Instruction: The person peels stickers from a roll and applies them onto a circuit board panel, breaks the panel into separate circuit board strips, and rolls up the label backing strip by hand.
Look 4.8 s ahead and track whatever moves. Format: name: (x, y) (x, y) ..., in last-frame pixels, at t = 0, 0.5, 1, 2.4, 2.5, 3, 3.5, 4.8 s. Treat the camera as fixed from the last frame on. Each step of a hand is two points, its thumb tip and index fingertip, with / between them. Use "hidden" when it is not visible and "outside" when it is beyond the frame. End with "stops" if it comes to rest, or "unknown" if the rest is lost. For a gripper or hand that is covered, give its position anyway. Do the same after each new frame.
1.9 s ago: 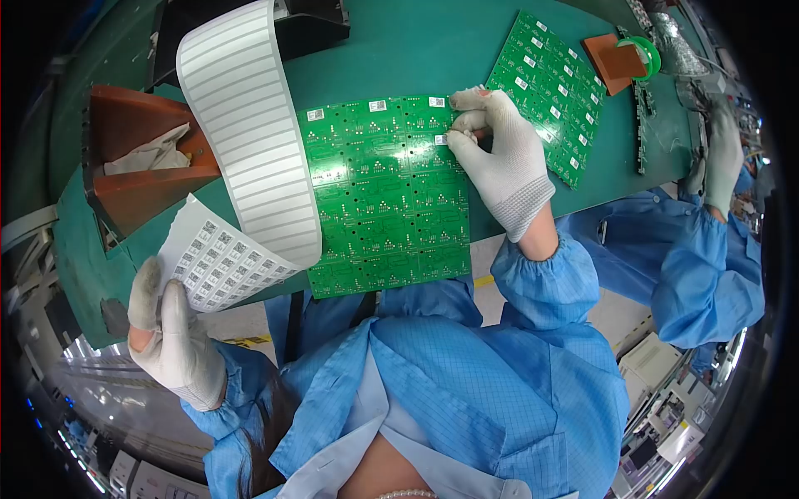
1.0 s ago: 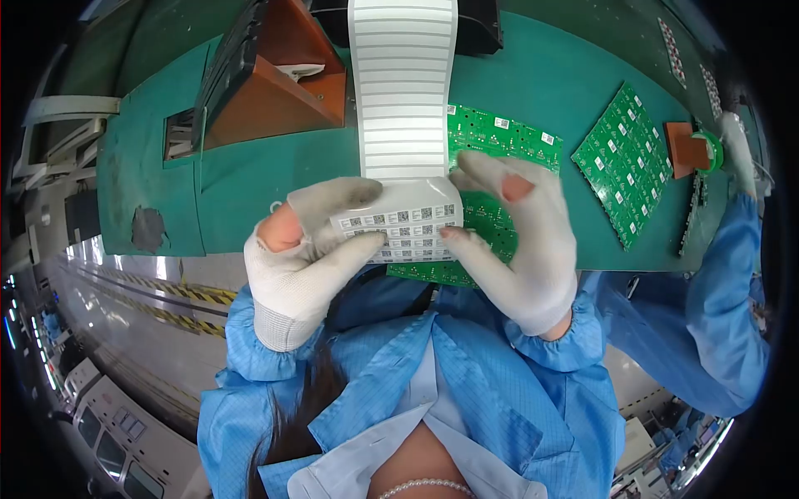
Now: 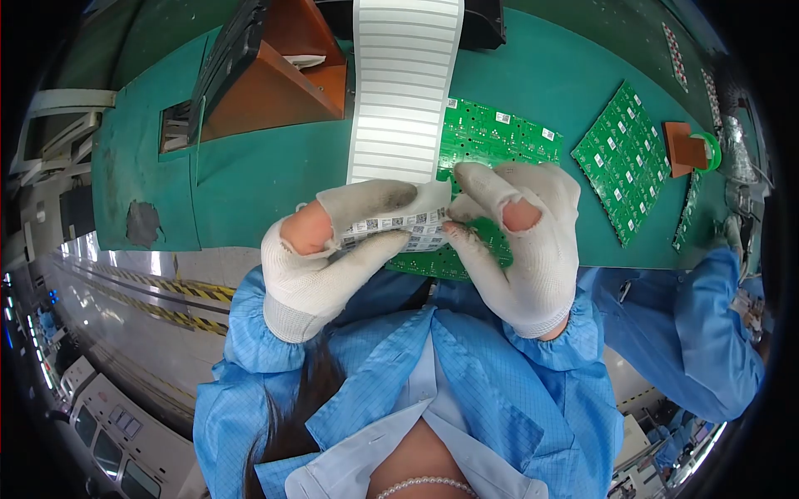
white label backing strip with QR stickers: (402, 218) (401, 216) (376, 213) (361, 210) (362, 209) (370, 217) (337, 210) (311, 215)
small QR sticker: hidden hidden (520, 158) (498, 150) (496, 149) hidden hidden hidden
small QR sticker: hidden hidden hidden hidden hidden hidden (467, 137) (442, 135)
left hand: (400, 245)/(399, 195) (397, 239)/(394, 192) (368, 234)/(352, 182) (339, 224)/(316, 178) (343, 223)/(323, 176) (381, 238)/(371, 192) (327, 227)/(300, 179) (271, 232)/(231, 192)
right hand: (463, 227)/(467, 167) (453, 224)/(457, 170) (538, 165)/(555, 121) (512, 147)/(513, 110) (510, 148)/(509, 112) (431, 223)/(409, 178) (487, 139)/(487, 100) (453, 134)/(453, 104)

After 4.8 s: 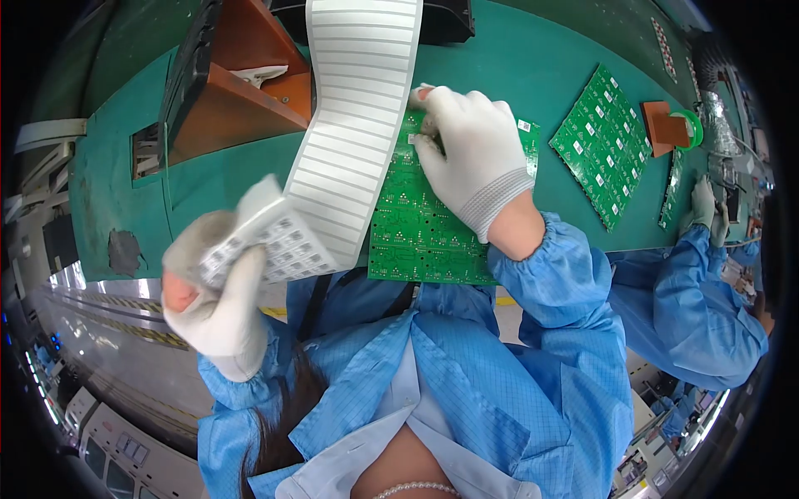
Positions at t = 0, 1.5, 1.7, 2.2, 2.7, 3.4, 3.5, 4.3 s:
white label backing strip with QR stickers: (285, 237) (299, 236) (300, 232) (304, 230) (306, 231) (333, 223) (339, 231) (337, 249)
small QR sticker: hidden (438, 176) (418, 182) (408, 178) (405, 179) (416, 172) (414, 179) (414, 179)
left hand: (246, 258)/(202, 221) (278, 254)/(235, 214) (273, 254)/(227, 217) (283, 249)/(241, 210) (288, 249)/(247, 210) (315, 243)/(289, 195) (323, 249)/(301, 198) (370, 273)/(353, 212)
right hand: (425, 137)/(422, 105) (460, 174)/(459, 142) (436, 177)/(433, 149) (426, 172)/(423, 146) (421, 173)/(420, 146) (432, 173)/(426, 141) (440, 170)/(444, 127) (372, 271)/(334, 220)

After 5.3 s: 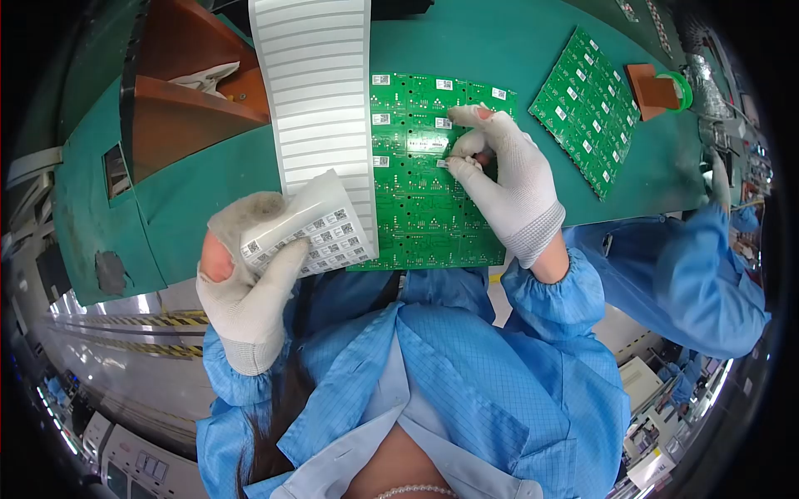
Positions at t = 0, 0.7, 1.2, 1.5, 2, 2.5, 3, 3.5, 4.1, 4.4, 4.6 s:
white label backing strip with QR stickers: (318, 227) (328, 229) (327, 242) (317, 174) (316, 170) (343, 224) (311, 222) (325, 213) (337, 211) (348, 218) (373, 206)
small QR sticker: hidden hidden hidden hidden hidden (510, 148) (495, 171) stops
left hand: (297, 247)/(266, 200) (311, 253)/(285, 198) (357, 262)/(354, 204) (362, 259)/(349, 201) (365, 263)/(350, 204) (324, 252)/(298, 197) (277, 243)/(240, 195) (293, 232)/(258, 184) (310, 233)/(279, 179) (327, 241)/(319, 192) (367, 229)/(352, 179)
right hand: (458, 161)/(464, 133) (451, 165)/(445, 126) (378, 262)/(343, 229) (362, 258)/(319, 225) (356, 260)/(318, 209) (517, 160)/(544, 95) (514, 169)/(525, 159) (513, 164)/(518, 128) (511, 168)/(511, 133) (516, 169)/(537, 115) (476, 202)/(470, 157)

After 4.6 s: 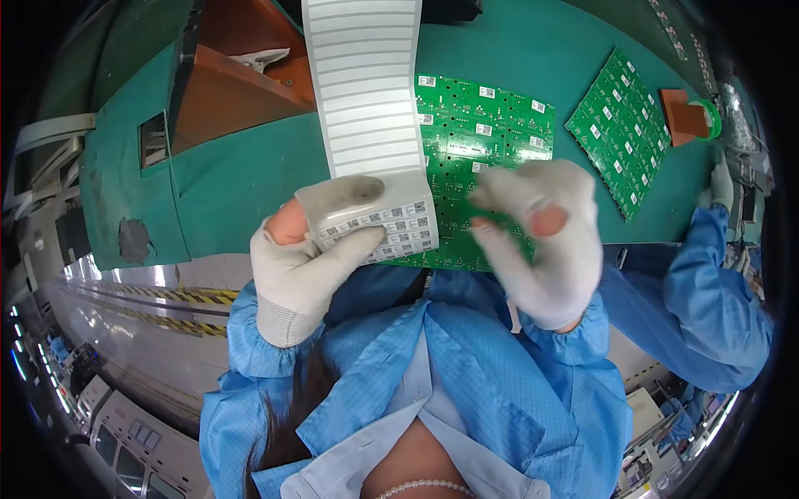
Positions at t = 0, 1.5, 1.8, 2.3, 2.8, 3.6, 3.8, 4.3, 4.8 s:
white label backing strip with QR stickers: (385, 216) (349, 222) (353, 219) (357, 217) (354, 221) (357, 235) (369, 243) (366, 238) (335, 229)
left hand: (376, 239)/(366, 185) (324, 235)/(300, 187) (327, 234)/(304, 185) (329, 229)/(308, 182) (327, 233)/(307, 186) (346, 252)/(338, 208) (372, 261)/(371, 216) (366, 260)/(361, 210) (316, 253)/(298, 201)
right hand: (492, 221)/(488, 175) (532, 223)/(539, 188) (530, 223)/(539, 190) (533, 223)/(539, 192) (530, 221)/(537, 199) (518, 236)/(537, 186) (436, 255)/(417, 220) (424, 254)/(407, 208) (484, 223)/(486, 195)

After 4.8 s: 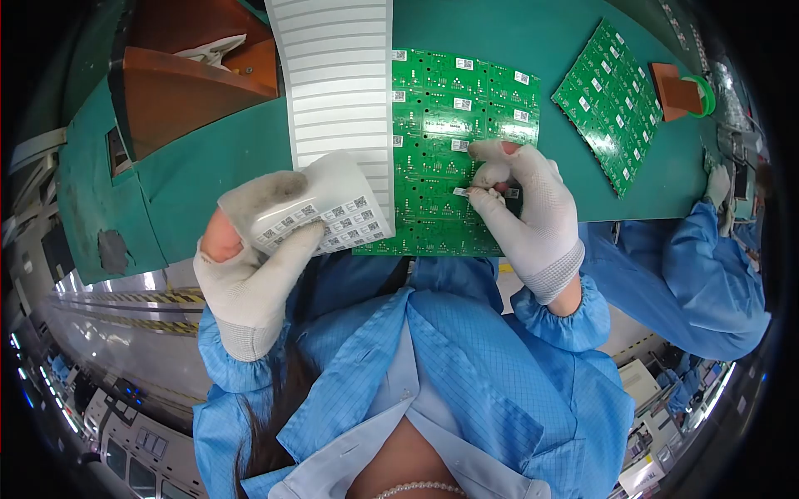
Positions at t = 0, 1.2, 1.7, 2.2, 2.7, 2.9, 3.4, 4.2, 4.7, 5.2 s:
white label backing strip with QR stickers: (331, 206) (335, 206) (323, 229) (226, 221) (223, 220) (222, 219) (223, 219) (216, 221) (217, 222) (321, 235)
small QR sticker: hidden hidden hidden (409, 192) (389, 188) (388, 186) (387, 187) (383, 188) hidden hidden
left hand: (312, 233)/(290, 179) (326, 236)/(303, 171) (344, 252)/(334, 198) (180, 248)/(136, 218) (172, 251)/(130, 225) (172, 253)/(130, 227) (172, 250)/(132, 225) (166, 251)/(128, 228) (169, 253)/(134, 229) (297, 275)/(272, 216)
right hand: (484, 194)/(486, 164) (483, 185)/(487, 135) (378, 242)/(338, 205) (431, 193)/(436, 153) (408, 185)/(404, 160) (408, 183)/(406, 168) (407, 183)/(407, 167) (402, 183)/(402, 152) (397, 191)/(393, 160) (489, 177)/(522, 117)

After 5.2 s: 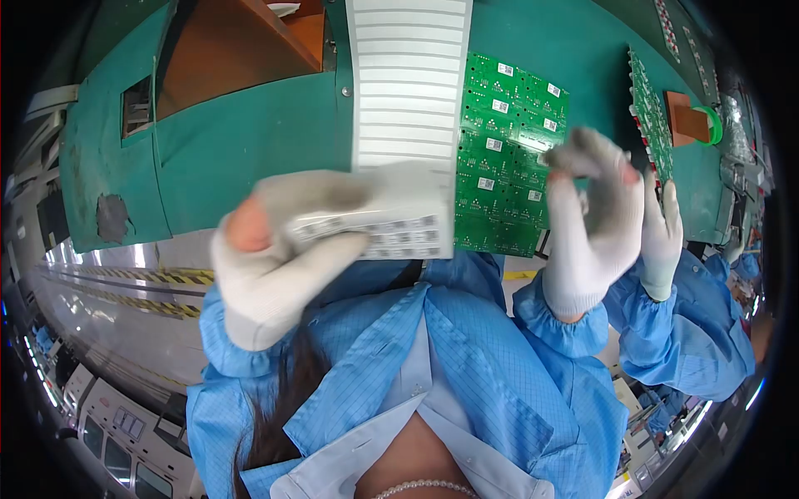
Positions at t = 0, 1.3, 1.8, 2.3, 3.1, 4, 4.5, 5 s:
white label backing strip with QR stickers: (390, 210) (369, 179) (361, 181) (370, 185) (387, 210) (353, 165) (358, 171) (358, 175)
left hand: (354, 249)/(341, 183) (320, 195)/(287, 137) (313, 195)/(281, 140) (321, 198)/(293, 144) (413, 237)/(404, 172) (299, 198)/(253, 141) (311, 200)/(268, 141) (312, 203)/(271, 144)
right hand: (549, 176)/(582, 129) (543, 239)/(554, 203) (536, 239)/(548, 214) (540, 238)/(554, 212) (432, 244)/(414, 216) (508, 230)/(518, 210) (498, 229)/(503, 204) (495, 228)/(502, 197)

